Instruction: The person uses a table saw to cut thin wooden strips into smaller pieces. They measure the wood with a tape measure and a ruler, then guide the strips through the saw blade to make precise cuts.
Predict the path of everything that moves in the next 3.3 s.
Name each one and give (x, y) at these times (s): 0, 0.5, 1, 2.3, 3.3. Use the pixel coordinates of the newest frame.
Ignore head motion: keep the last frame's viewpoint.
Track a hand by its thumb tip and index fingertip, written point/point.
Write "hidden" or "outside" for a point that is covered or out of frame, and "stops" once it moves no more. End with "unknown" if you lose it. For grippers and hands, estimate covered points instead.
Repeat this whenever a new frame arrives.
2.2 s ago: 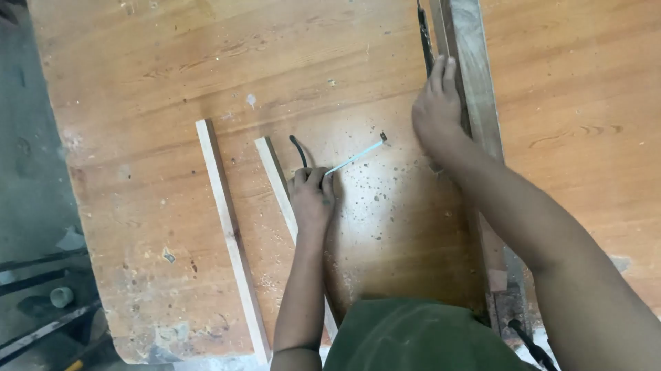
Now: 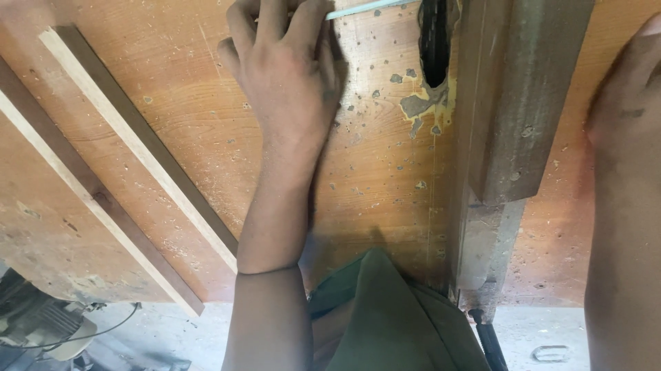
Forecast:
black and green tape measure: (289, 23) (291, 17) (294, 17) outside outside
left hand: (324, 25)/(326, 7) (326, 26)/(329, 14) (330, 15)/(337, 4) outside outside

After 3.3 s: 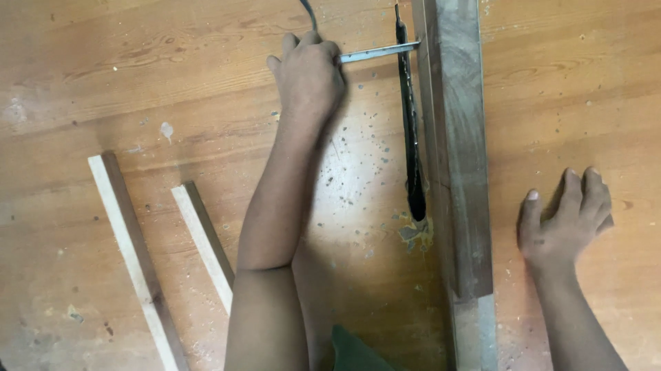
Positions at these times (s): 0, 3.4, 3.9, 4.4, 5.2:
black and green tape measure: (315, 58) (96, 345) stops
shorter pale wooden strip: (215, 266) outside outside outside outside
left hand: (330, 62)/(339, 65) outside unknown

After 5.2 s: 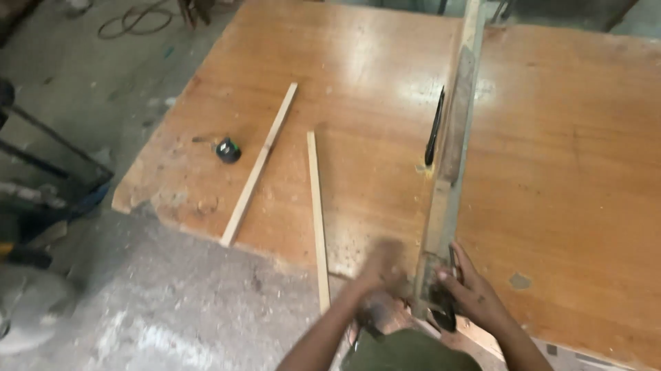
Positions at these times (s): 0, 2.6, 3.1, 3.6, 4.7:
shorter pale wooden strip: (319, 225) outside outside (309, 278) (395, 248)
left hand: (391, 249)/(393, 253) outside outside (305, 279)/(327, 275) (378, 182)/(375, 178)
right hand: (443, 268)/(452, 238) (626, 353)/(610, 334) unknown

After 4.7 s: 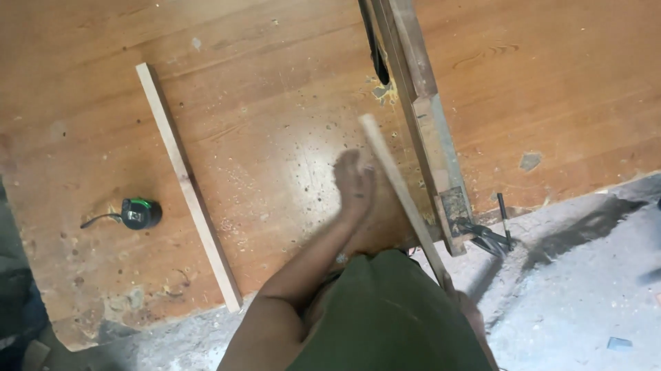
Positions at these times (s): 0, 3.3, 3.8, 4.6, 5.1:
shorter pale wooden strip: (407, 204) (429, 205) (425, 175) (418, 146) (418, 144)
left hand: (366, 162)/(355, 151) (415, 154)/(399, 140) (410, 115)/(398, 107) (405, 100)/(396, 95) (404, 94)/(391, 87)
right hand: (440, 289)/(455, 268) (455, 290)/(443, 301) (447, 290)/(450, 273) (451, 259)/(437, 236) (452, 256)/(435, 232)

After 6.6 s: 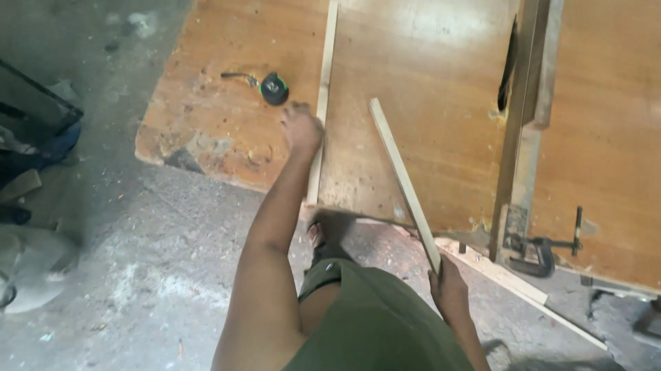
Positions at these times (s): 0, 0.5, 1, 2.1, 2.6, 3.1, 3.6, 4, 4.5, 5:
black and green tape measure: (274, 89) (275, 74) (333, 134) (334, 107) (288, 118) (274, 139) (265, 145) stops
shorter pale wooden strip: (407, 188) (392, 153) (392, 153) (353, 122) (342, 139) (318, 127) stops
left hand: (312, 119)/(306, 109) (288, 74)/(270, 65) (340, 136)/(334, 109) (341, 101)/(336, 102) (294, 114)/(292, 123) (275, 134)/(280, 138) (270, 140)/(270, 142) stops
right hand: (431, 272)/(438, 256) (324, 161)/(329, 148) (349, 128)/(351, 126) (353, 111)/(355, 107) (311, 83)/(318, 98) (304, 124)/(313, 100) (312, 127)/(318, 104) stops

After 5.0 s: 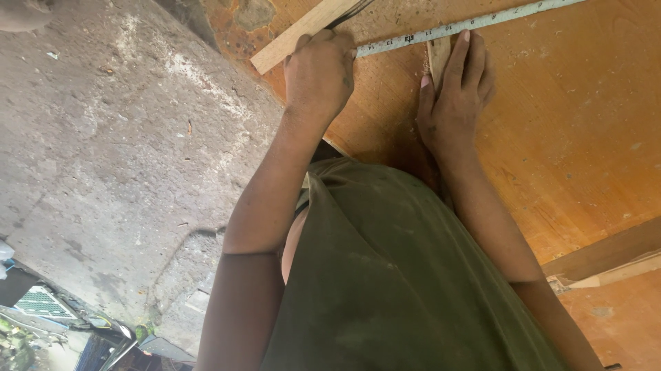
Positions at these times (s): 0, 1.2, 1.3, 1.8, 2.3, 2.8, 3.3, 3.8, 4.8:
black and green tape measure: (337, 57) outside stops
shorter pale wooden strip: (439, 67) (571, 245) (572, 248) (573, 275) (644, 256) outside outside outside outside
left hand: (349, 53)/(350, 55) (551, 210)/(557, 202) (552, 255)/(563, 234) (608, 262)/(604, 242) outside/(656, 212) outside outside outside outside
right hand: (430, 76)/(466, 36) (485, 274)/(496, 283) (487, 276)/(495, 284) (451, 319)/(475, 311) (508, 314)/(522, 307) (525, 300)/(548, 292) (536, 291)/(573, 276) (554, 282)/(585, 264) (598, 264)/(634, 239)

